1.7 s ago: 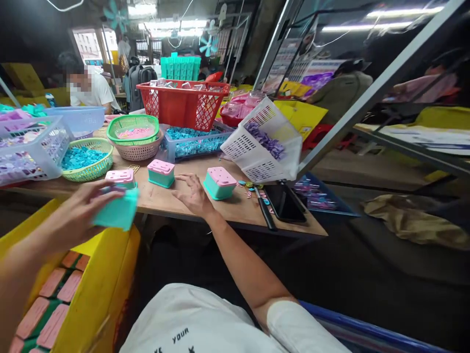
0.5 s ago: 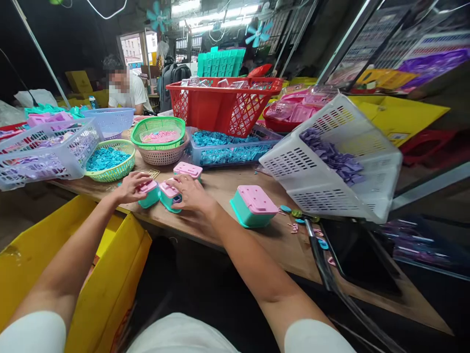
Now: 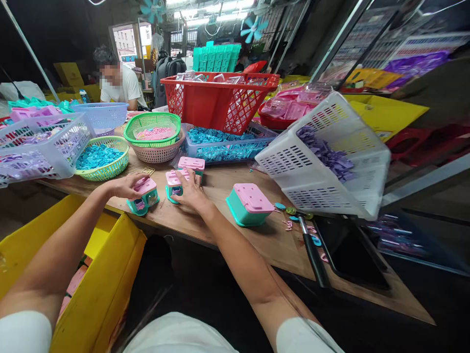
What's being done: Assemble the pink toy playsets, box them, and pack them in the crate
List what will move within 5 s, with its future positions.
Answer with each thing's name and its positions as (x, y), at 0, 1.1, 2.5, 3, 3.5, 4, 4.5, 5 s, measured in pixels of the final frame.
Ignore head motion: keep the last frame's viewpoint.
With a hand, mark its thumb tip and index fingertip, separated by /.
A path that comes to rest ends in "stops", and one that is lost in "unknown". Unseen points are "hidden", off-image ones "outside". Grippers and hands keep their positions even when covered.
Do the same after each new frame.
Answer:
pink and teal toy playset: (142, 195) (145, 187) (149, 176) stops
pink and teal toy playset: (192, 169) (189, 166) (212, 181) (200, 179) (193, 176) stops
pink and teal toy playset: (250, 204) (250, 204) (250, 204) (250, 204) (256, 202) (247, 185) (233, 181) (264, 196)
left hand: (144, 195)/(150, 175) (160, 189)/(160, 161) (200, 180)/(205, 169) (203, 186)/(209, 164) (196, 178)/(197, 155) (197, 178)/(194, 161) stops
right hand: (173, 196)/(175, 171) (186, 171)/(194, 154) (211, 156)/(217, 158) (213, 158)/(217, 163) (256, 210)/(280, 186) (247, 201)/(230, 187) (229, 192)/(237, 172) (254, 208)/(260, 209)

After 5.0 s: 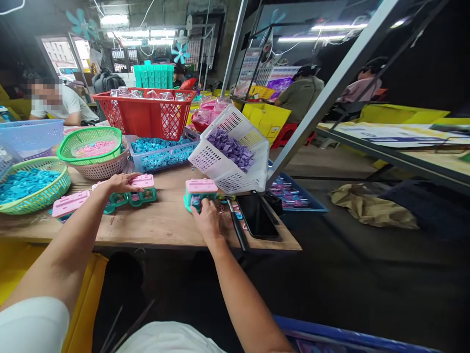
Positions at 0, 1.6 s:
pink and teal toy playset: (71, 206) (84, 210)
pink and teal toy playset: (141, 189) (158, 200)
pink and teal toy playset: (201, 194) (185, 199)
left hand: (143, 190)/(140, 174) (117, 197)/(118, 186)
right hand: (193, 206)/(199, 205) (162, 200)/(163, 187)

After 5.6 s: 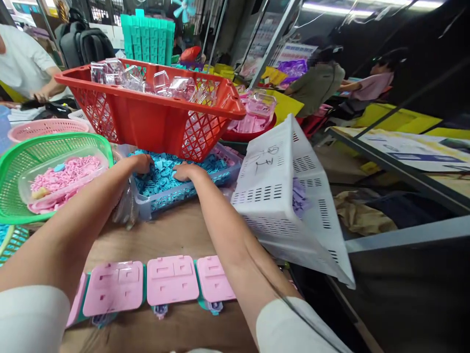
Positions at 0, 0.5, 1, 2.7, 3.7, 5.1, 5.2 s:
left hand: (149, 175)/(153, 169) (153, 186)/(150, 172) (151, 183)/(148, 181) (153, 177)/(162, 177) (169, 187)/(165, 184) (230, 248)/(211, 245) (230, 246)/(211, 243)
right hand: (176, 178)/(174, 170) (171, 174)/(170, 173) (178, 176)/(177, 171) (201, 173)/(203, 169) (172, 172)/(175, 168) (226, 254)/(218, 224) (224, 252)/(215, 232)

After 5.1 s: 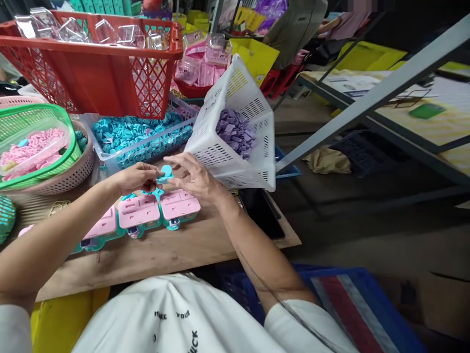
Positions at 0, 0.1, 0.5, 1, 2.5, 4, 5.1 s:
small blue plastic part: (164, 176) (167, 179) (156, 179) (168, 188) (171, 197) hidden (166, 210)
small blue plastic part: hidden hidden hidden hidden hidden (112, 217) (126, 209)
left hand: (170, 175)/(162, 180) (172, 175)/(163, 179) (162, 176)/(153, 180) (173, 180)/(161, 192) unknown
right hand: (168, 180)/(162, 161) (168, 180)/(163, 169) (150, 135)/(143, 132) (172, 192)/(171, 193) (174, 187)/(168, 185) (120, 212)/(118, 207) (129, 206)/(132, 204)

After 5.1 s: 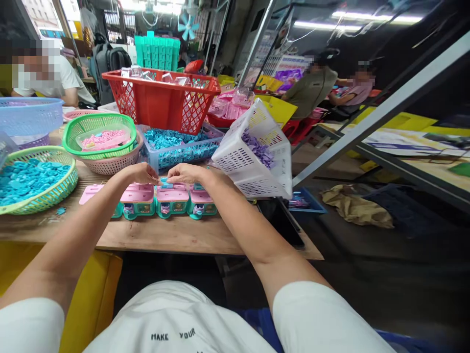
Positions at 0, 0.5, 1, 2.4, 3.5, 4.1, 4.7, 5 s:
small blue plastic part: hidden hidden (153, 162) (132, 187) stops
small blue plastic part: hidden hidden hidden hidden hidden (88, 181) (80, 197) (83, 197)
left hand: (162, 188)/(156, 183) (163, 181)/(160, 184) (157, 172)/(160, 162) (134, 186)/(132, 187) (136, 186)/(134, 184) (92, 177)/(98, 178) (85, 190)/(88, 197) (92, 190)/(92, 195)
right hand: (166, 182)/(167, 185) (172, 187)/(166, 183) (152, 162)/(153, 159) (135, 187)/(134, 183) (160, 191)/(161, 188) (91, 179)/(85, 175) (97, 195)/(94, 194) (97, 197)/(96, 195)

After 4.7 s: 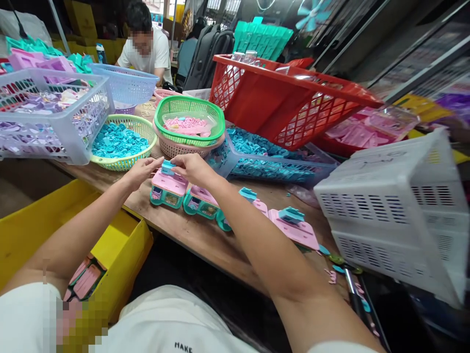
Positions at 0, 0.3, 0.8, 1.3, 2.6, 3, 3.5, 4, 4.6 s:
small blue plastic part: (168, 168) (169, 168) (176, 164) (229, 167) hidden hidden hidden hidden hidden
small purple plastic parts: hidden hidden hidden hidden hidden outside (466, 173) outside outside
left hand: (170, 161)/(163, 169) (172, 164)/(165, 167) (172, 158)/(163, 149) (301, 196)/(298, 191) (455, 168)/(450, 162) (467, 182)/(461, 172) (455, 183)/(454, 169) outside outside
right hand: (172, 170)/(168, 167) (171, 172)/(169, 170) (177, 171)/(170, 165) (430, 231)/(414, 216) outside/(469, 180) outside outside outside outside

